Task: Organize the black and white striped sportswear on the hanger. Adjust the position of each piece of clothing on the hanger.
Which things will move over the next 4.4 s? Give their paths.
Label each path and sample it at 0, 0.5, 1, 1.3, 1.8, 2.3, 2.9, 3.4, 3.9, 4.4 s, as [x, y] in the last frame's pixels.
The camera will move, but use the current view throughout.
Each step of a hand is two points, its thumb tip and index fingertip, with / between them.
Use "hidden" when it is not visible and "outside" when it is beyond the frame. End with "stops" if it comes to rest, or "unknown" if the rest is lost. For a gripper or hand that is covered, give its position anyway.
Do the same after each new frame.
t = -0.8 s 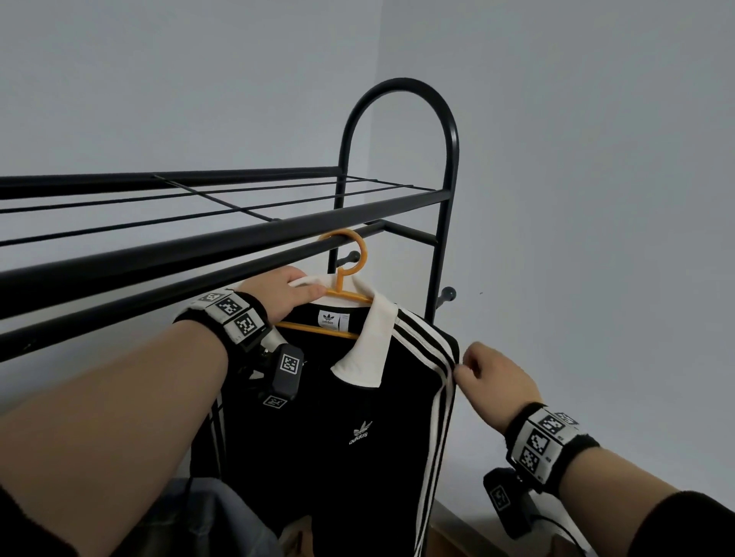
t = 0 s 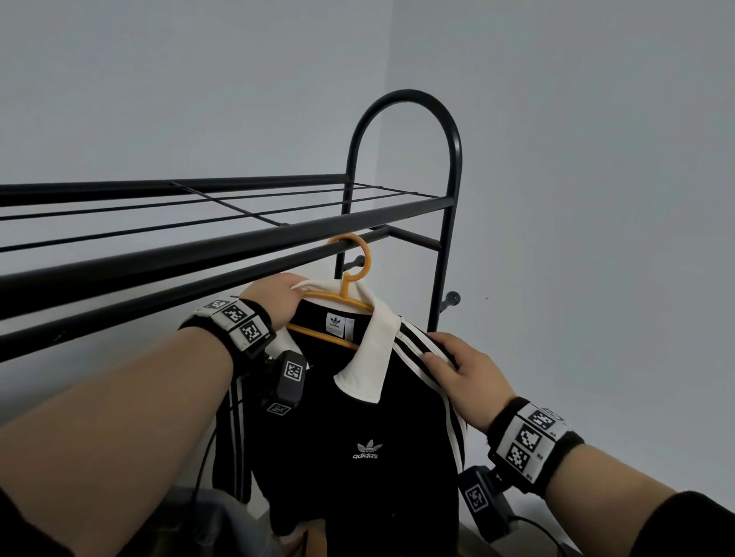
black and white striped sports shirt on hanger: [356, 442] [342, 445] [339, 448] [337, 458] [316, 476] [315, 479] [332, 434] stops
blue denim garment on hanger: [207, 528] [207, 528] [207, 528] [167, 555] [168, 542] outside outside stops
left hand: [297, 287]/[306, 300] [332, 333]/[336, 320] [188, 467]/[123, 387] [194, 539]/outside [242, 536]/[144, 463] [230, 549]/[167, 500] unknown
right hand: [427, 353]/[419, 340] [411, 364]/[392, 343] [393, 402]/[382, 355] [398, 416]/[377, 358] [397, 433]/[369, 372] [410, 448]/[401, 377] outside unknown

